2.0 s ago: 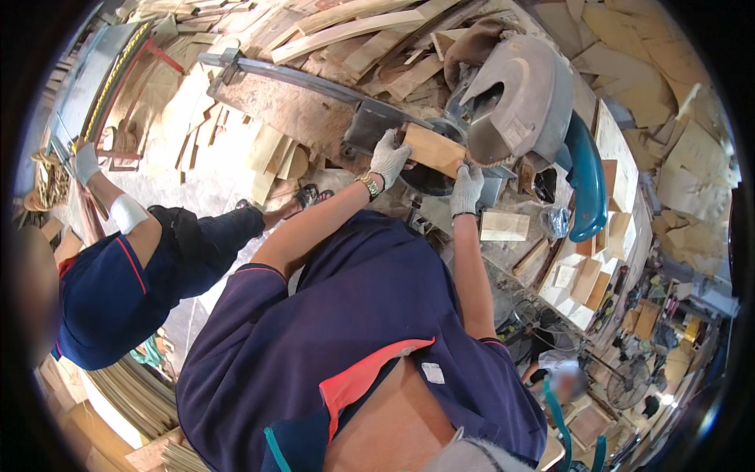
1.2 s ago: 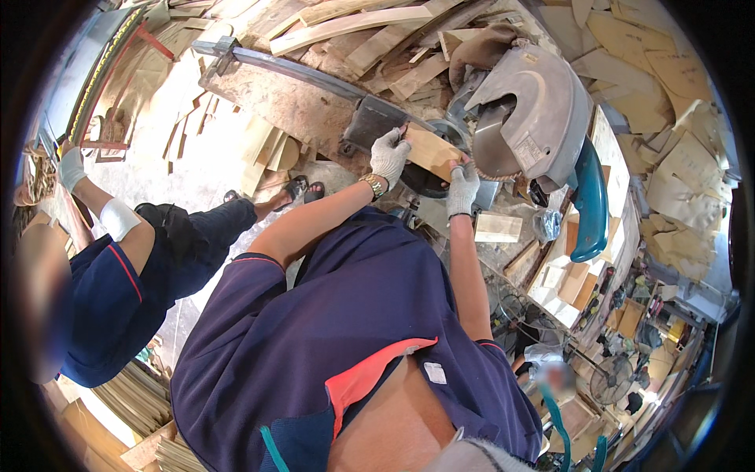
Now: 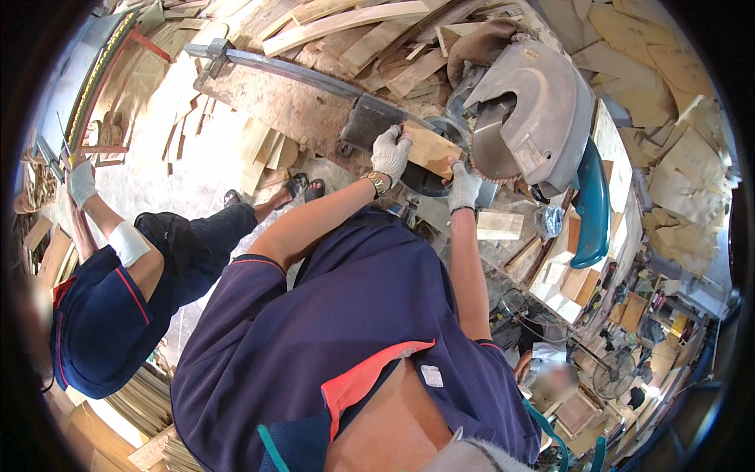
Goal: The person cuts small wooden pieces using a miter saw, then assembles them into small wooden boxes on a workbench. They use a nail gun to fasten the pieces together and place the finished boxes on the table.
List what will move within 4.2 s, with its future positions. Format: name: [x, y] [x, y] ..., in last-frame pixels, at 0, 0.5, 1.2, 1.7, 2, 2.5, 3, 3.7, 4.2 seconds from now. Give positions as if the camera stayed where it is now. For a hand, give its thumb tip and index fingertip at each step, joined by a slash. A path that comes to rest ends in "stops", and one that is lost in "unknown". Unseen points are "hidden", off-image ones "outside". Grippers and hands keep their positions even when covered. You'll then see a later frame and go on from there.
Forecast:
small rectangular wooden panel: [431, 150] [430, 152] [425, 148] [428, 148] [424, 143] [417, 137] [425, 133] stops
left hand: [405, 134]/[400, 129] [408, 135]/[402, 136] [403, 133]/[397, 138] [407, 132]/[398, 128] [403, 129]/[395, 125] [348, 250]/[334, 254] [343, 281]/[336, 287] [327, 281]/[323, 284] [355, 139]/[344, 132]
right hand: [451, 156]/[461, 156] [452, 157]/[456, 157] [448, 153]/[453, 154] [448, 152]/[452, 154] [449, 149]/[446, 151] [442, 144]/[440, 148] [450, 137]/[445, 142] stops

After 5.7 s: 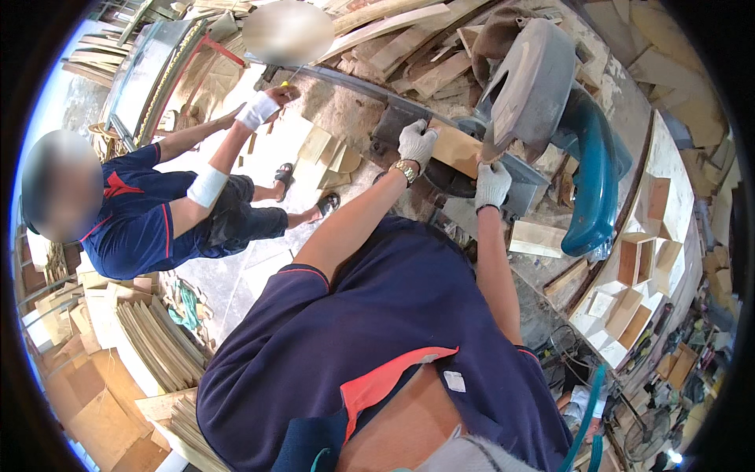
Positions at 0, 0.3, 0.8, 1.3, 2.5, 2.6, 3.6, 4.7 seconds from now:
small rectangular wooden panel: [455, 149] [456, 151] [458, 152] [461, 153] [430, 143] [430, 142] [450, 138] [452, 135]
miter saw head with grey guard and teal handle: [546, 109] [546, 109] [546, 109] [546, 109] [546, 109] [546, 109] [541, 117] [512, 166]
left hand: [436, 127]/[425, 122] [437, 130]/[429, 128] [439, 131]/[426, 128] [434, 128]/[429, 134] [410, 122]/[403, 132] [408, 122]/[401, 132] [430, 114]/[427, 116] [432, 111]/[427, 114]
right hand: [483, 159]/[482, 162] [487, 162]/[483, 165] [488, 160]/[495, 160] [490, 163]/[498, 170] [466, 163]/[461, 165] [465, 162]/[460, 165] [606, 144]/[637, 110] [503, 225]/[529, 219]

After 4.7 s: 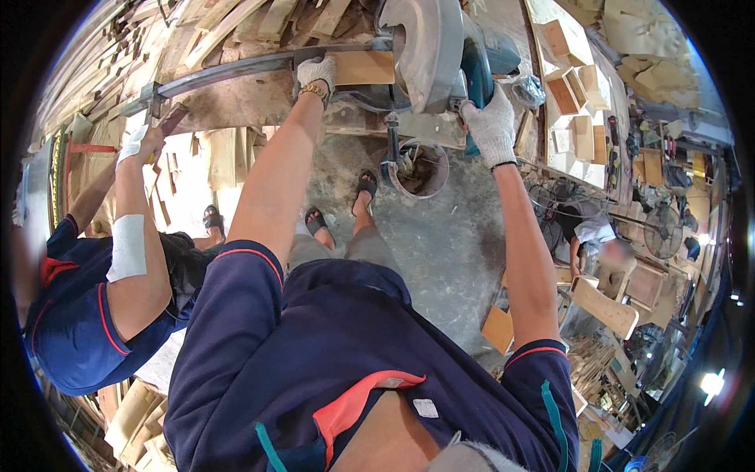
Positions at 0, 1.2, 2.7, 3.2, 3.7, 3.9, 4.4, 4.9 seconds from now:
small rectangular wooden panel: [360, 67] [361, 68] [358, 70] [345, 83] [344, 88] [347, 88] [348, 112] [447, 195]
miter saw head with grey guard and teal handle: [439, 57] [441, 62] outside stops
left hand: [331, 56]/[326, 62] [333, 56]/[327, 58] [332, 59]/[326, 61] [321, 73]/[314, 71] [334, 83]/[316, 78] [333, 83]/[319, 79] [329, 111]/[320, 103] [432, 183]/[427, 170]
right hand: [465, 103]/[480, 90] [464, 110]/[476, 101] [518, 2]/[509, 6] [407, 76]/[412, 59] [384, 77]/[389, 62] [391, 80]/[397, 67] [455, 178]/[455, 179] [463, 225]/[460, 225]

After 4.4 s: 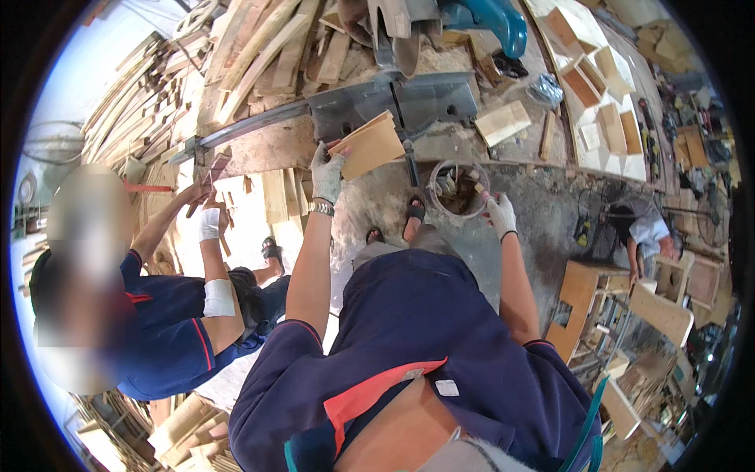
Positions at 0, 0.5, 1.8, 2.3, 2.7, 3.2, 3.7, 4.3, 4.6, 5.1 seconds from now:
small rectangular wooden panel: [369, 146] [474, 213] [598, 180] [620, 167] [618, 168] [628, 157] [615, 153] [614, 151] [615, 155] [612, 149]
left hand: [351, 148]/[342, 141] [455, 203]/[451, 191] [591, 159]/[588, 159] [619, 169]/[604, 162] [615, 174]/[603, 166] [625, 160]/[619, 159] [612, 155]/[609, 140] [619, 152]/[617, 149] [618, 151]/[617, 148] [612, 125]/[604, 103]
right hand: [486, 194]/[488, 195] [503, 241]/[501, 241] [619, 204]/[615, 196] [631, 166]/[624, 163] [631, 179]/[624, 161] [635, 163]/[632, 156] [627, 159]/[627, 154] [626, 154]/[623, 147] stops

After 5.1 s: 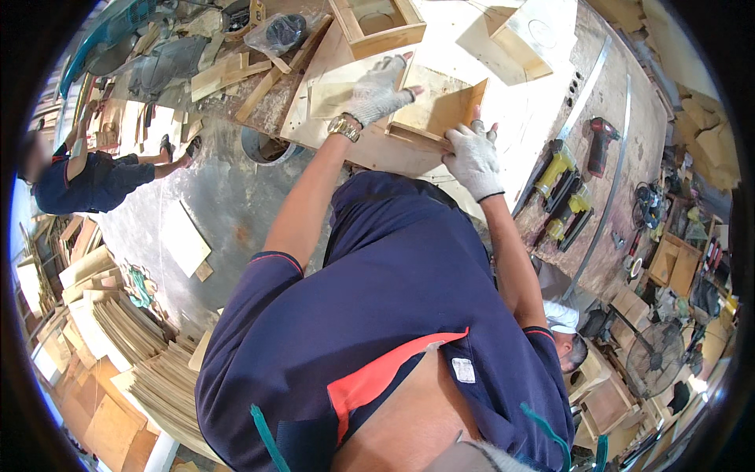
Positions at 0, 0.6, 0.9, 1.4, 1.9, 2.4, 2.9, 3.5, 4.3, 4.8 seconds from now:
small rectangular wooden panel: [418, 136] [422, 143] [479, 125] [429, 130] [426, 136] [415, 141] [412, 141] [402, 133] [418, 130] [420, 129]
left hand: [419, 93]/[414, 55] [411, 102]/[420, 68] [414, 91]/[414, 67] [426, 108]/[412, 103] [372, 129]/[382, 101] [385, 143]/[402, 112] [378, 138]/[402, 112] [389, 137]/[414, 102] [401, 124]/[407, 108] [444, 141]/[438, 124]
right hand: [449, 152]/[448, 143] [449, 152]/[451, 147] [499, 131]/[489, 128] [443, 146]/[447, 127] [453, 152]/[449, 138] [440, 153]/[442, 146] [436, 153]/[436, 146] [417, 139]/[416, 133] [432, 149]/[447, 137] [431, 138]/[440, 133]

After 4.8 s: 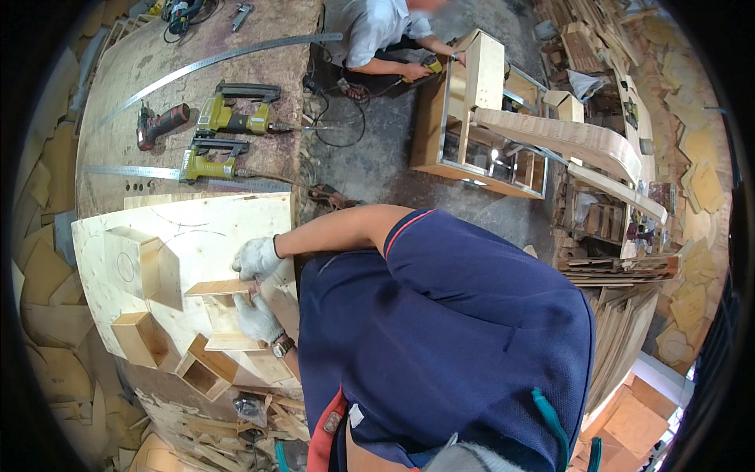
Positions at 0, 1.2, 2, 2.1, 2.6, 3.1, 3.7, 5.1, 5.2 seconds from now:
left hand: [251, 288]/[242, 297] [252, 294]/[248, 300] [252, 289]/[253, 300] [253, 287]/[253, 298] [251, 292]/[249, 301] [251, 301]/[246, 304] [242, 279]/[225, 284] [630, 156]/[610, 138] [629, 156]/[609, 140]
right hand: [258, 284]/[250, 279] [258, 284]/[252, 280] [258, 283]/[254, 278] [258, 283]/[254, 278] [255, 284]/[252, 280] [252, 289]/[248, 285] [457, 212]/[460, 204] [565, 187]/[565, 179] [563, 180]/[564, 173]

